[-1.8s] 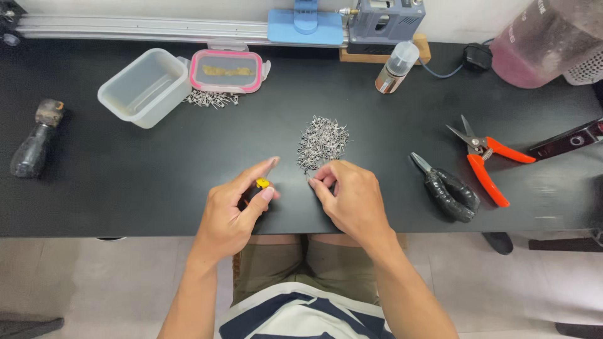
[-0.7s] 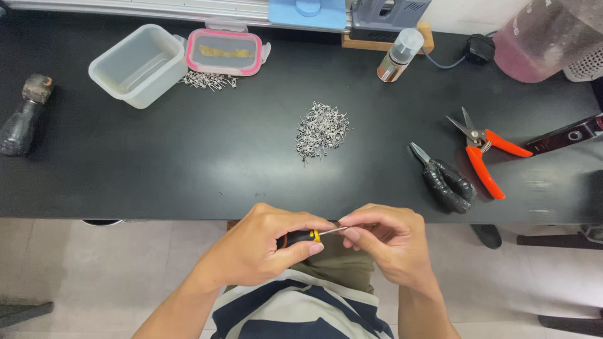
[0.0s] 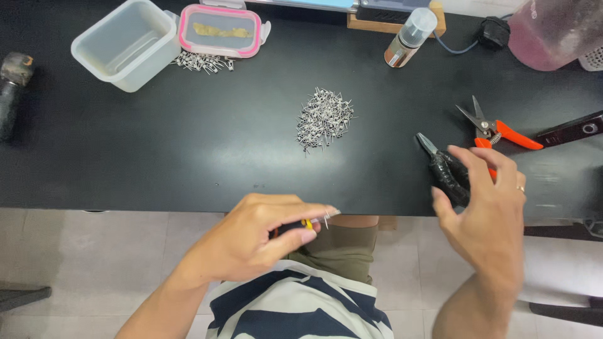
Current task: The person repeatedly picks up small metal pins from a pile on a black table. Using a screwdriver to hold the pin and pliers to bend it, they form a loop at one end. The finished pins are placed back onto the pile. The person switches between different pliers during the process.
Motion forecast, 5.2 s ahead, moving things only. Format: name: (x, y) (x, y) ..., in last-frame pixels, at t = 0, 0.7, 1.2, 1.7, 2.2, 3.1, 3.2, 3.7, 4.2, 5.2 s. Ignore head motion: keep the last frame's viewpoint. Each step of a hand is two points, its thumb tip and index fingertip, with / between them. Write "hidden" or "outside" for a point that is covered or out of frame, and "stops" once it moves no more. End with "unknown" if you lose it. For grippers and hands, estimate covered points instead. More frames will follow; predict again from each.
small black and yellow screwdriver: (303, 225) (306, 201) (308, 207) (303, 205) (306, 201) (306, 216) (306, 214) (307, 216) (310, 206) (305, 211)
pliers with black taped handles: (445, 170) (371, 217) (368, 219) (367, 221) (379, 226) stops
small coiled metal pin: (326, 221) (327, 182) (330, 187) (326, 188) (328, 188) (333, 207) (332, 205) (335, 207) (328, 198) (327, 200)
left hand: (311, 232)/(335, 217) (314, 206)/(333, 176) (317, 213)/(331, 176) (312, 209)/(324, 176) (313, 206)/(318, 173) (315, 225)/(329, 204) (311, 221)/(329, 202) (314, 218)/(329, 200) (310, 206)/(321, 184) (314, 218)/(327, 197)
right hand: (428, 186)/(445, 150) (367, 217)/(360, 197) (363, 211)/(361, 190) (359, 218)/(362, 197) (377, 227)/(370, 205) (380, 216)/(369, 200) (382, 210)/(370, 199) (380, 215)/(369, 201) (373, 227)/(364, 206) (387, 225)/(367, 204)

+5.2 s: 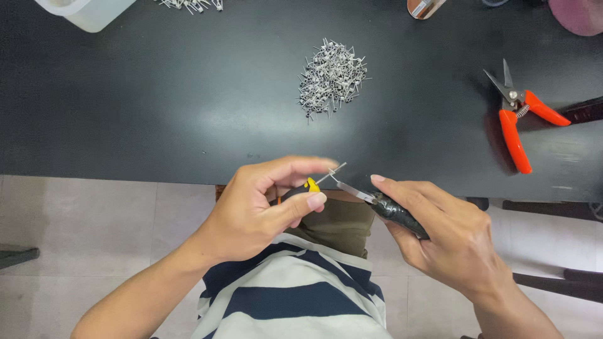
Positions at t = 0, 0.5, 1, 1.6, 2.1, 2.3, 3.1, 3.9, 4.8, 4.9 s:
small black and yellow screwdriver: (308, 186) (302, 194) (290, 196) (275, 198) (274, 208) (261, 204) hidden hidden hidden hidden
pliers with black taped handles: (388, 207) (389, 207) (389, 208) (388, 221) (382, 238) (401, 239) (395, 243) (395, 250) (414, 241) (412, 241)
small coiled metal pin: (333, 175) (329, 182) (326, 183) (325, 189) (323, 191) (307, 201) (311, 266) (313, 265) (306, 268) (308, 271)
left hand: (319, 196)/(333, 172) (314, 202)/(329, 191) (318, 187)/(324, 190) (313, 187)/(321, 191) (308, 184)/(315, 184) (298, 192)/(302, 187) (308, 251)/(310, 245) (305, 243)/(309, 248) (304, 251)/(302, 250) (309, 250)/(303, 252)
right hand: (398, 205)/(379, 182) (403, 201)/(376, 181) (398, 198)/(377, 183) (398, 216)/(379, 195) (378, 245)/(372, 210) (400, 253)/(380, 195) (381, 232)/(348, 225) (385, 239)/(345, 225) (407, 225)/(378, 209) (402, 225)/(375, 209)

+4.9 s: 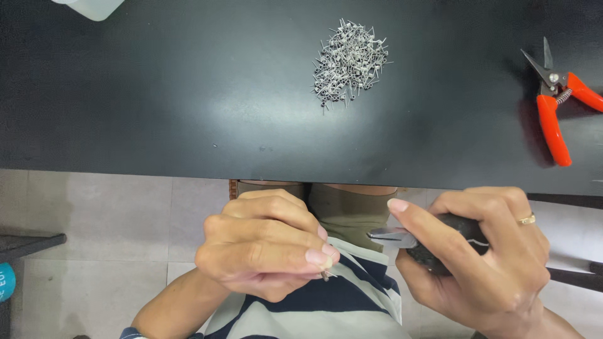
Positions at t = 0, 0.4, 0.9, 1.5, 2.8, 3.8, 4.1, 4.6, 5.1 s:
small black and yellow screwdriver: hidden hidden hidden hidden hidden (322, 223) (325, 217) (312, 193) (311, 186)
pliers with black taped handles: (439, 241) (427, 254) (420, 251) (413, 251) (424, 253) (415, 206) (409, 209) (371, 239) (343, 239)
small coiled metal pin: (326, 275) (333, 273) (331, 273) (330, 277) (334, 272) (363, 218) (366, 213) (347, 193) (346, 183)
left hand: (327, 252)/(321, 255) (325, 256)/(324, 257) (322, 249)/(325, 259) (329, 268)/(327, 262) (335, 262)/(330, 260) (340, 238)/(364, 214) (338, 229)/(373, 210) (330, 207)/(345, 195) (333, 196)/(346, 181)
right hand: (427, 223)/(398, 206) (415, 237)/(373, 229) (418, 233)/(369, 228) (395, 243)/(361, 238) (420, 238)/(369, 228) (366, 211)/(383, 199) (365, 224)/(388, 197) (361, 240)/(343, 215) (340, 238)/(314, 222)

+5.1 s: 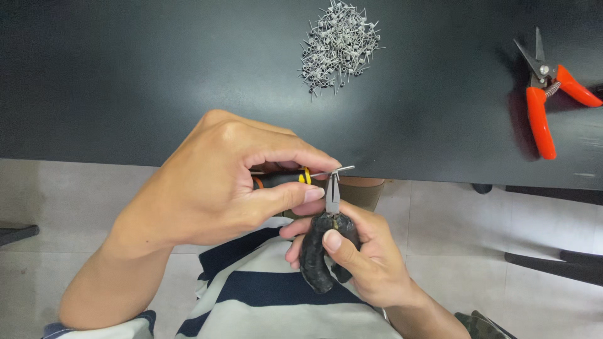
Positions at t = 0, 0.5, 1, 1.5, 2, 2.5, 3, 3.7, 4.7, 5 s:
small black and yellow screwdriver: (298, 177) (300, 180) (298, 187) (295, 188) (311, 203) (260, 164) (204, 124) (158, 60) (285, 148) (299, 161)
pliers with black taped handles: (331, 233) (331, 233) (341, 237) (347, 243) (389, 203) (399, 197) (399, 198) (462, 197) (468, 124) (468, 124)
small coiled metal pin: (334, 174) (335, 175) (331, 185) (328, 187) (349, 205) (293, 166) (255, 126) hidden hidden hidden
left hand: (321, 189)/(334, 172) (317, 187)/(331, 176) (316, 196)/(327, 183) (313, 198)/(327, 184) (329, 217)/(354, 202) (277, 180)/(297, 166) (218, 151)/(240, 104) (183, 69)/(173, 41) (294, 160)/(303, 143) (307, 165)/(318, 152)
right hand: (327, 232)/(301, 215) (329, 230)/(306, 221) (336, 241)/(310, 222) (344, 250)/(317, 228) (365, 220)/(367, 189) (383, 201)/(383, 180) (380, 194)/(379, 182) (440, 188)/(442, 170) (337, 111)/(336, 97) (359, 125)/(362, 133)

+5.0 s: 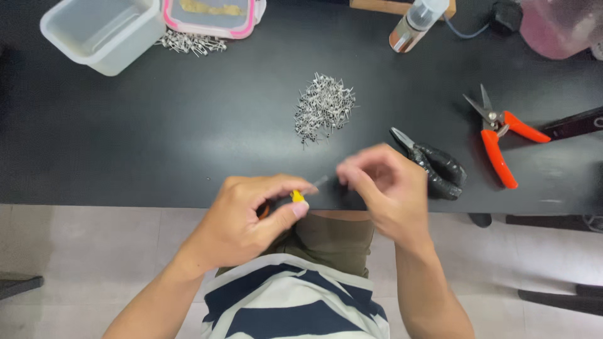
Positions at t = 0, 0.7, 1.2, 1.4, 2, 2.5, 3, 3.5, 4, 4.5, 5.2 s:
small black and yellow screwdriver: (294, 198) (318, 226) (305, 193) (306, 185) (307, 193) (301, 192) (308, 194) (304, 194) (304, 200) (304, 211) (306, 212)
pliers with black taped handles: (428, 163) (428, 163) (429, 158) (402, 196) (365, 206) (365, 210) (382, 218) (380, 213) (379, 214) (378, 217) (378, 222)
small coiled metal pin: hidden (351, 215) (329, 183) (332, 169) (330, 172) (325, 175) (329, 179) (330, 180) (333, 189) (333, 200) (331, 200)
left hand: (301, 201)/(309, 190) (327, 231)/(348, 214) (316, 199)/(334, 176) (315, 191)/(336, 164) (318, 201)/(330, 163) (308, 198)/(325, 161) (310, 194)/(322, 170) (318, 205)/(324, 175) (315, 209)/(331, 185) (313, 219)/(326, 194) (311, 217)/(328, 197)
right hand: (342, 167)/(345, 174) (341, 217)/(347, 216) (434, 186)/(432, 137) (396, 192)/(400, 164) (365, 199)/(362, 171) (362, 204)/(365, 176) (381, 207)/(373, 186) (376, 209)/(366, 189) (378, 201)/(366, 188) (379, 204)/(364, 191) (380, 211)/(366, 198)

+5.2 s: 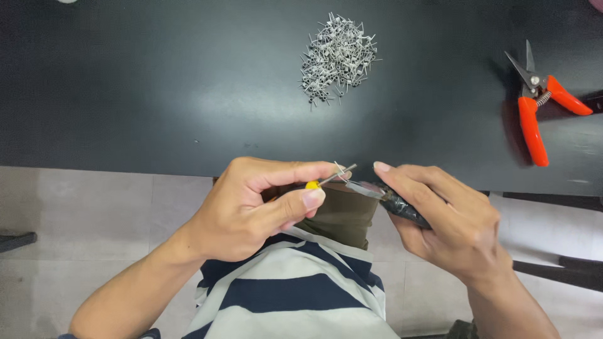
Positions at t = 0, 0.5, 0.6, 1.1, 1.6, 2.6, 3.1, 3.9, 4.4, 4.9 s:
small black and yellow screwdriver: (311, 186) (308, 180) (305, 187) (276, 184) (278, 193) hidden hidden hidden hidden (292, 221)
pliers with black taped handles: (396, 202) (398, 199) (399, 200) (397, 204) (392, 218) (410, 242) (406, 245) (410, 240) (428, 230) (409, 245)
small coiled metal pin: (341, 173) (337, 169) (335, 173) (329, 176) (328, 179) (317, 258) (319, 259) (312, 256) (323, 262) (321, 268)
left hand: (317, 194)/(337, 169) (324, 188)/(336, 175) (322, 194)/(332, 179) (319, 180)/(323, 183) (315, 176)/(323, 175) (317, 247)/(317, 237) (316, 240)/(318, 241) (308, 234)/(313, 236) (321, 243)/(316, 244) (317, 248)/(314, 252)
right hand: (397, 187)/(382, 172) (406, 196)/(381, 168) (411, 192)/(380, 169) (406, 192)/(378, 174) (391, 221)/(375, 183) (391, 222)/(363, 221) (403, 229)/(357, 221) (407, 223)/(363, 218) (416, 210)/(388, 195) (399, 231)/(360, 227)

